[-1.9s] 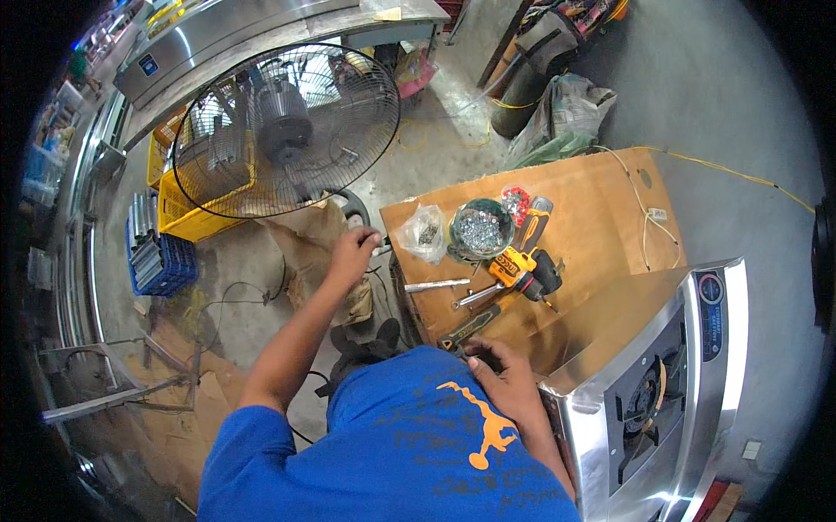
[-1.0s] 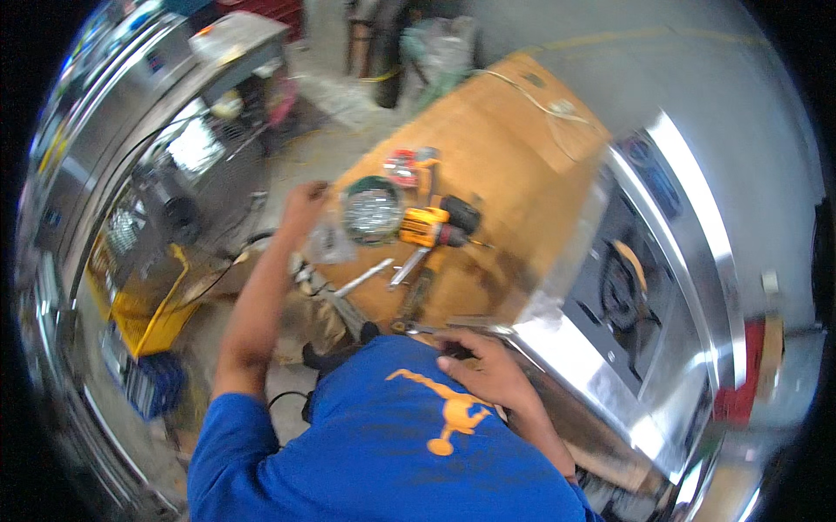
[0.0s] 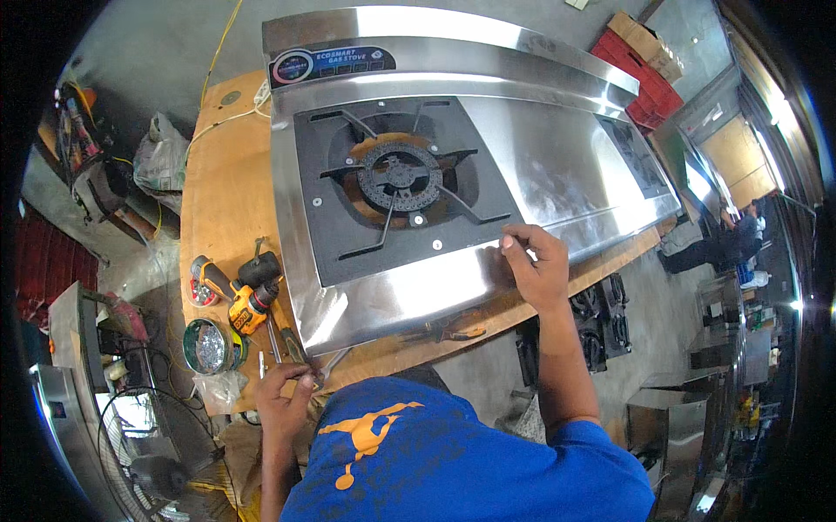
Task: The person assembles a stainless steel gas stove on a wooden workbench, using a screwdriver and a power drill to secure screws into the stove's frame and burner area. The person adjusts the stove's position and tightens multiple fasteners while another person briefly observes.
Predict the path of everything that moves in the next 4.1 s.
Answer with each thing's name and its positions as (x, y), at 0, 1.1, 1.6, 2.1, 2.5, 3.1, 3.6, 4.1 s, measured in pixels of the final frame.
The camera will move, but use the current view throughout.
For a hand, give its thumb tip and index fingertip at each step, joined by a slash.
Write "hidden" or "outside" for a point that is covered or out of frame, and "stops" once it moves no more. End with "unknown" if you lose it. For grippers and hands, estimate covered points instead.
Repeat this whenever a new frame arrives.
left hand: (307, 380)/(302, 369) (323, 344)/(312, 340) (285, 360)/(279, 363) (203, 352)/(195, 350) (270, 371)/(266, 368) (282, 362)/(274, 365) (326, 344)/(315, 339) (319, 354)/(317, 351)
right hand: (506, 240)/(505, 231) (556, 200)/(551, 200) (555, 184)/(552, 184) (553, 183)/(549, 186) (550, 186)/(546, 188) (547, 192)/(544, 189) (553, 176)/(544, 161) (533, 180)/(523, 167)

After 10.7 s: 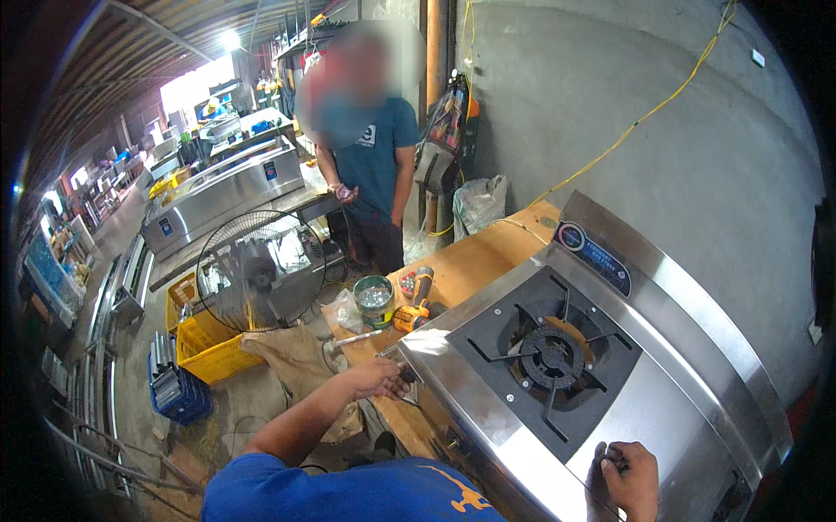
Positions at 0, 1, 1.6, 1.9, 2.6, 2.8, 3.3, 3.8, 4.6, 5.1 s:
left hand: (403, 366)/(407, 380) (422, 379)/(420, 387) (378, 362)/(383, 356) (387, 365)/(390, 363) (411, 394)/(412, 397) (416, 398)/(417, 402) (417, 404)/(420, 405) stops
right hand: (605, 466)/(613, 450) (506, 412)/(506, 394) (438, 382)/(435, 371) (442, 385)/(438, 375) (446, 384)/(444, 375) (445, 386)/(441, 374) (444, 386)/(441, 376) (445, 390)/(440, 379) (442, 389)/(438, 378) (438, 388)/(435, 378)

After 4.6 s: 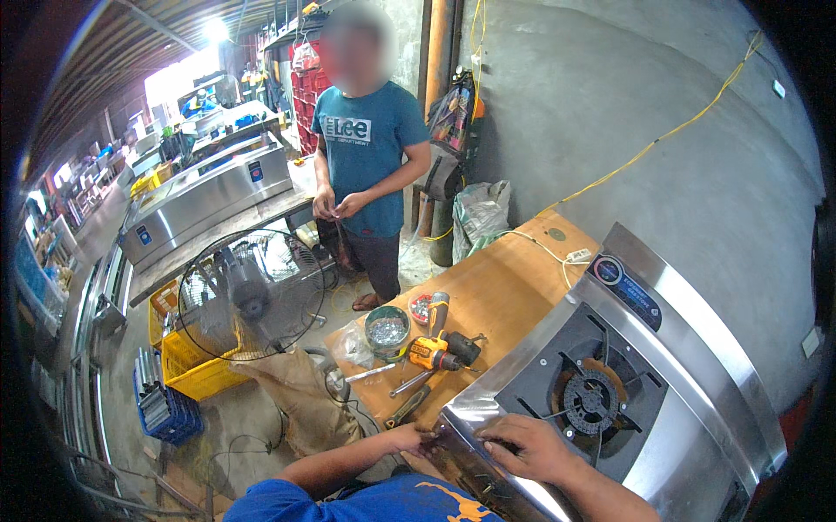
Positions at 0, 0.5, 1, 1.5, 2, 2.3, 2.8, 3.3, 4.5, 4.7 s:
left hand: (437, 434)/(440, 440) (433, 438)/(436, 440) (432, 440)/(429, 438) (387, 389)/(389, 382) (399, 381)/(396, 379) (400, 377)/(395, 375) (398, 372)/(395, 372) (401, 373)/(397, 373) outside outside
right hand: (489, 449)/(482, 437) (484, 449)/(478, 436) (480, 444)/(474, 433) (487, 447)/(481, 435) (485, 448)/(478, 435) (483, 446)/(478, 435) (482, 447)/(477, 434) (479, 447)/(475, 434) outside unknown

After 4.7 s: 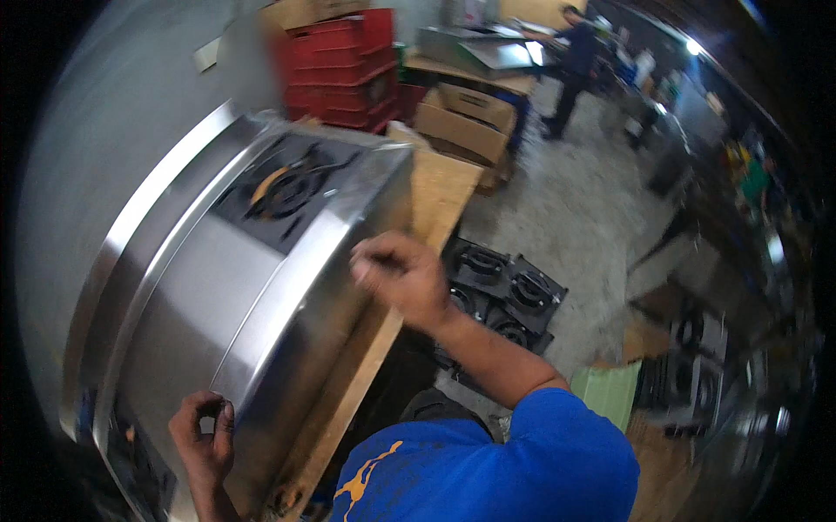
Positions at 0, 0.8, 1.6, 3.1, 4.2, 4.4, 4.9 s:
left hand: (226, 406)/(221, 399) (308, 230)/(303, 222) (313, 226)/(308, 221) (275, 247)/(275, 232) (300, 257)/(296, 254) (312, 246)/(311, 237) (318, 236)/(317, 228)
right hand: (365, 276)/(364, 260) (432, 185)/(429, 182) (442, 178)/(440, 175) (283, 263)/(279, 238) (427, 235)/(425, 229) (435, 225)/(427, 223) (436, 216)/(430, 217)

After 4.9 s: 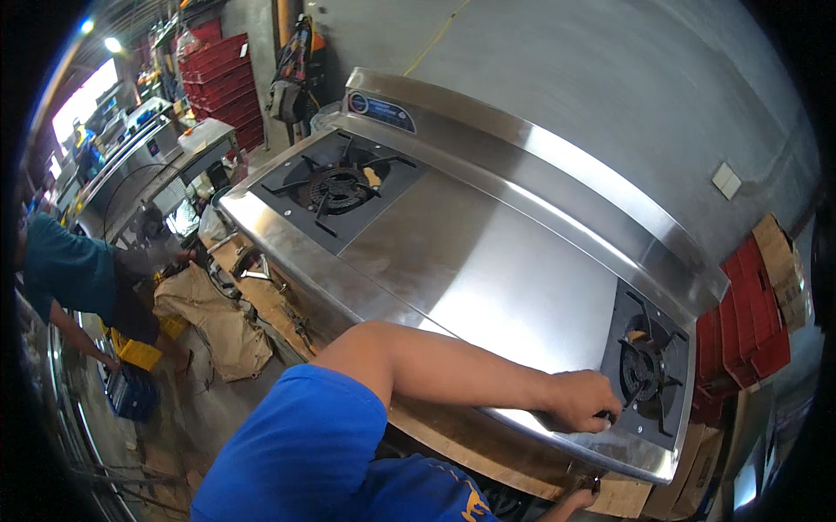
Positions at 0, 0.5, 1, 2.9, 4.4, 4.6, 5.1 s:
small silver combination wrench: hidden hidden hidden (289, 172) (629, 490) (634, 485) (603, 481)
left hand: (600, 428)/(606, 421) (604, 428)/(610, 421) (607, 427)/(612, 419) (272, 170)/(275, 159) (671, 470)/(669, 463) stops
right hand: (596, 482)/(595, 475) (609, 461)/(613, 455) (608, 443)/(618, 435) (427, 288)/(458, 236) (617, 476)/(622, 475) (620, 475)/(626, 476) (610, 472)/(603, 476)

